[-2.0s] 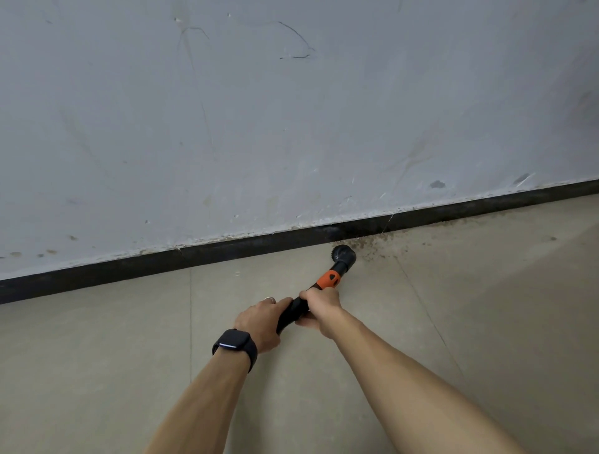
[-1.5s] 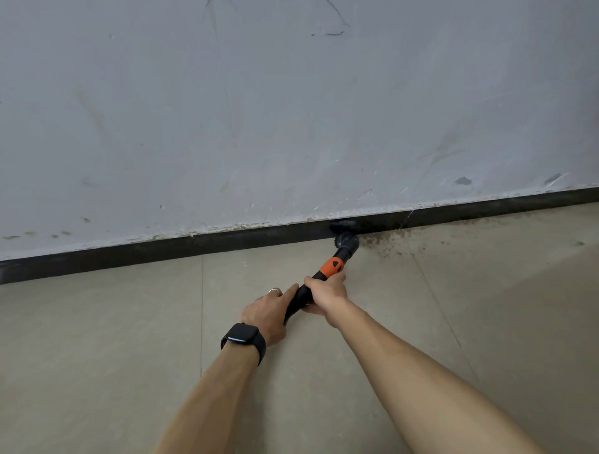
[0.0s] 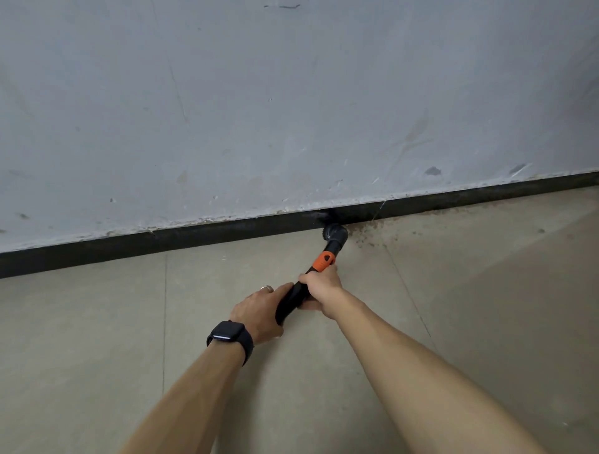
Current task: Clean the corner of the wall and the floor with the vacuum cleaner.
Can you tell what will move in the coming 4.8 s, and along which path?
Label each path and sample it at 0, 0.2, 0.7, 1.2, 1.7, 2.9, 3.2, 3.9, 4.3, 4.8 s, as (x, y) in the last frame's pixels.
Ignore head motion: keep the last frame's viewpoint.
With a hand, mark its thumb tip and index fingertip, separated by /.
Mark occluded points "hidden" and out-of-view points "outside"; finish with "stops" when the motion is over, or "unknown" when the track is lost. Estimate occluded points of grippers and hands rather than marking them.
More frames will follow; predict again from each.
black and orange vacuum hose wand with round brush: (323, 262) (320, 261) (340, 277) (365, 285) (345, 258) (400, 293) (390, 293) (347, 262) (319, 261) (336, 258)
left hand: (279, 321)/(295, 281) (279, 321)/(294, 280) (286, 332)/(313, 293) (308, 337)/(335, 300) (295, 315)/(318, 278) (343, 337)/(347, 313) (330, 339)/(336, 313) (297, 316)/(299, 292) (268, 312)/(273, 291) (294, 319)/(293, 294)
right hand: (299, 280)/(319, 270) (298, 280)/(318, 269) (317, 291)/(339, 286) (340, 299)/(360, 295) (316, 276)/(321, 276) (376, 291)/(387, 298) (366, 293)/(377, 299) (324, 268)/(332, 270) (296, 270)/(306, 270) (313, 266)/(322, 269)

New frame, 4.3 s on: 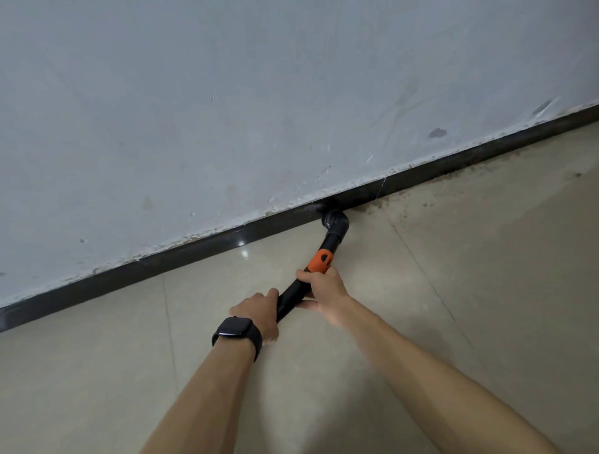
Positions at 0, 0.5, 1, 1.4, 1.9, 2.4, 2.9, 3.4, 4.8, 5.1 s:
black and orange vacuum hose wand with round brush: (319, 262) (337, 256) (371, 251) (345, 253) (389, 285) (391, 267) (395, 266) (383, 253) (333, 277) (339, 271)
left hand: (271, 328)/(273, 303) (299, 332)/(294, 304) (330, 315)/(329, 288) (300, 314)/(302, 291) (331, 341)/(336, 312) (337, 320)/(341, 297) (345, 318)/(345, 298) (338, 304)/(334, 286) (281, 326)/(289, 308) (289, 327)/(294, 304)
right hand: (295, 276)/(308, 272) (313, 269)/(324, 269) (349, 263)/(358, 262) (322, 266)/(330, 262) (362, 293)/(374, 294) (367, 278)/(371, 276) (370, 276)/(379, 275) (360, 263)/(367, 261) (323, 267)/(335, 270) (325, 262)/(337, 270)

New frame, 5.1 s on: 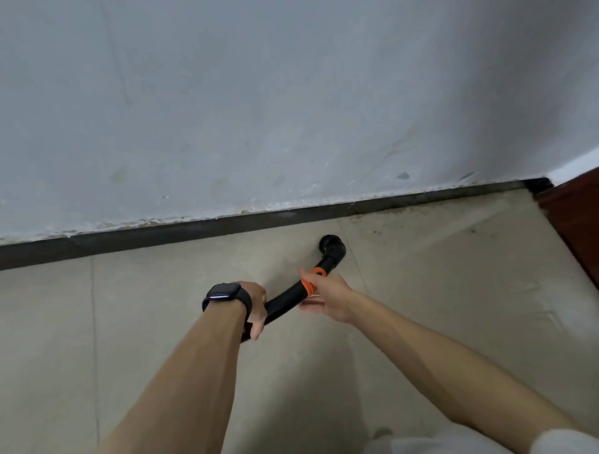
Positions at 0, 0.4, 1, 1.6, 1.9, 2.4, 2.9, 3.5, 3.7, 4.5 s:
black and orange vacuum hose wand with round brush: (310, 285) (351, 280) (353, 263) (343, 273) (294, 337) (269, 312) (216, 382) (257, 334) (254, 329) (274, 373)
left hand: (255, 336)/(258, 311) (307, 319)/(307, 296) (320, 306)/(319, 282) (303, 315)/(304, 296) (223, 366)/(229, 354) (216, 338)/(223, 327) (137, 428)/(150, 407) (201, 379)/(198, 358) (201, 380)/(194, 358) (215, 405)/(218, 381)
right hand: (298, 273)/(304, 282) (342, 269)/(347, 277) (349, 250)/(349, 253) (361, 241)/(354, 250) (332, 316)/(330, 325) (309, 282)/(306, 297) (276, 357)/(274, 376) (301, 307)/(301, 321) (296, 301)/(296, 310) (326, 361)/(320, 374)

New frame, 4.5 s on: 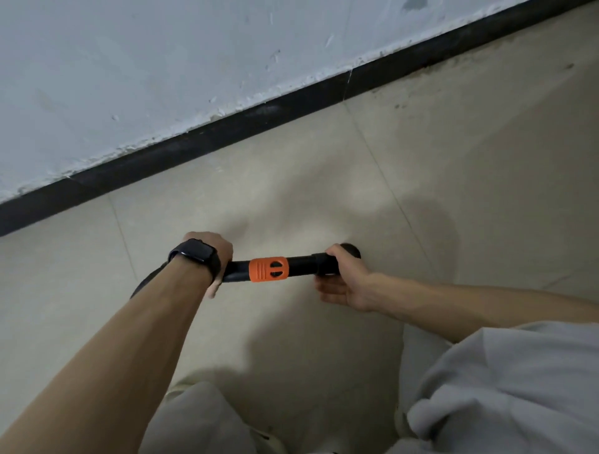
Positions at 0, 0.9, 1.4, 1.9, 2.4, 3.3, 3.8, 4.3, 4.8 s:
black and orange vacuum hose wand with round brush: (268, 269) (389, 176) (402, 151) (395, 154) (378, 141) (380, 123) (424, 164) (419, 164) (407, 129)
left hand: (211, 295)/(215, 278) (359, 211)/(352, 194) (372, 189)/(365, 167) (364, 190)/(357, 172) (350, 175)/(344, 159) (354, 169)/(346, 154) (375, 202)/(374, 180) (376, 203)/(370, 179) (372, 166)/(366, 155)
right hand: (324, 255)/(320, 268) (416, 126)/(412, 138) (416, 116)/(426, 127) (395, 137)/(418, 135) (365, 129)/(403, 118) (360, 123)/(391, 110) (407, 157)/(446, 155) (405, 155)/(444, 153) (390, 126)/(427, 118)

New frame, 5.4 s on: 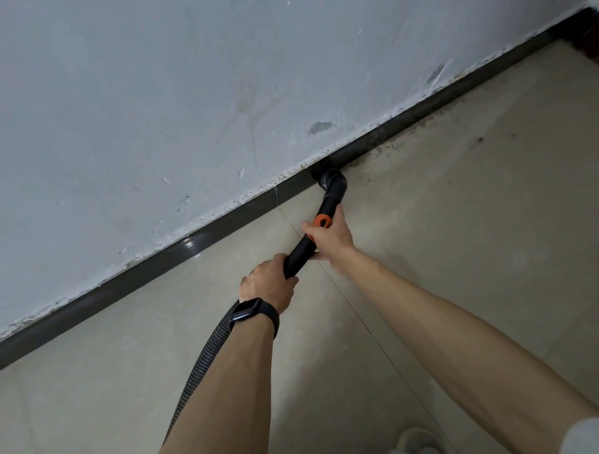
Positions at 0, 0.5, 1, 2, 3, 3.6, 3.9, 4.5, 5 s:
black and orange vacuum hose wand with round brush: (320, 224) (366, 243) (348, 222) (305, 237) (338, 211) (356, 202) (361, 196) (371, 192) (330, 218)
left hand: (294, 272)/(286, 260) (331, 287)/(327, 267) (321, 268)/(315, 252) (267, 295)/(268, 268) (302, 263)/(302, 236) (313, 256)/(312, 228) (321, 248)/(320, 221) (333, 245)/(331, 221) (288, 274)/(289, 247)
right hand: (301, 226)/(335, 204) (349, 239)/(386, 227) (334, 222)/(367, 204) (288, 236)/(323, 217) (322, 208)/(353, 196) (340, 200)/(369, 189) (347, 194)/(374, 183) (355, 190)/(379, 179) (313, 215)/(345, 201)

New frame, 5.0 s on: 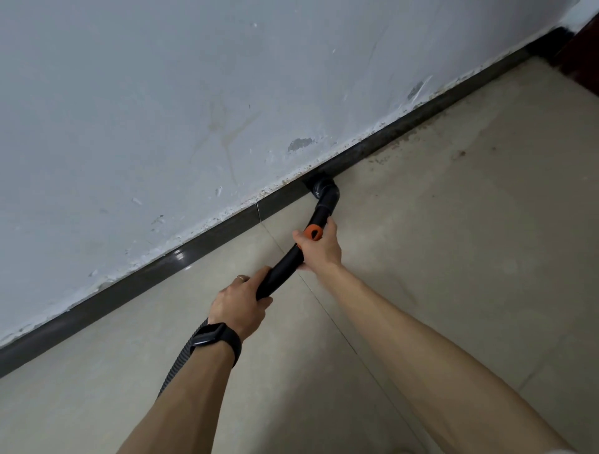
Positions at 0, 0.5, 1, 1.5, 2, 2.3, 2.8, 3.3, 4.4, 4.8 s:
black and orange vacuum hose wand with round brush: (312, 234) (360, 267) (362, 237) (370, 211) (347, 243) (367, 265) (430, 245) (410, 236) (357, 215) (309, 239)
left hand: (269, 293)/(270, 265) (302, 311)/(311, 284) (324, 285)/(327, 258) (337, 257)/(336, 232) (305, 289)/(309, 262) (316, 305)/(324, 278) (361, 296)/(364, 265) (349, 294)/(339, 268) (311, 287)/(296, 266) (256, 325)/(244, 297)
right hand: (295, 232)/(328, 216) (341, 262)/(377, 251) (342, 246)/(371, 228) (352, 221)/(371, 202) (327, 248)/(350, 232) (346, 267)/(368, 255) (408, 249)/(425, 240) (389, 238)/(407, 226) (341, 224)/(353, 210) (288, 249)/(302, 242)

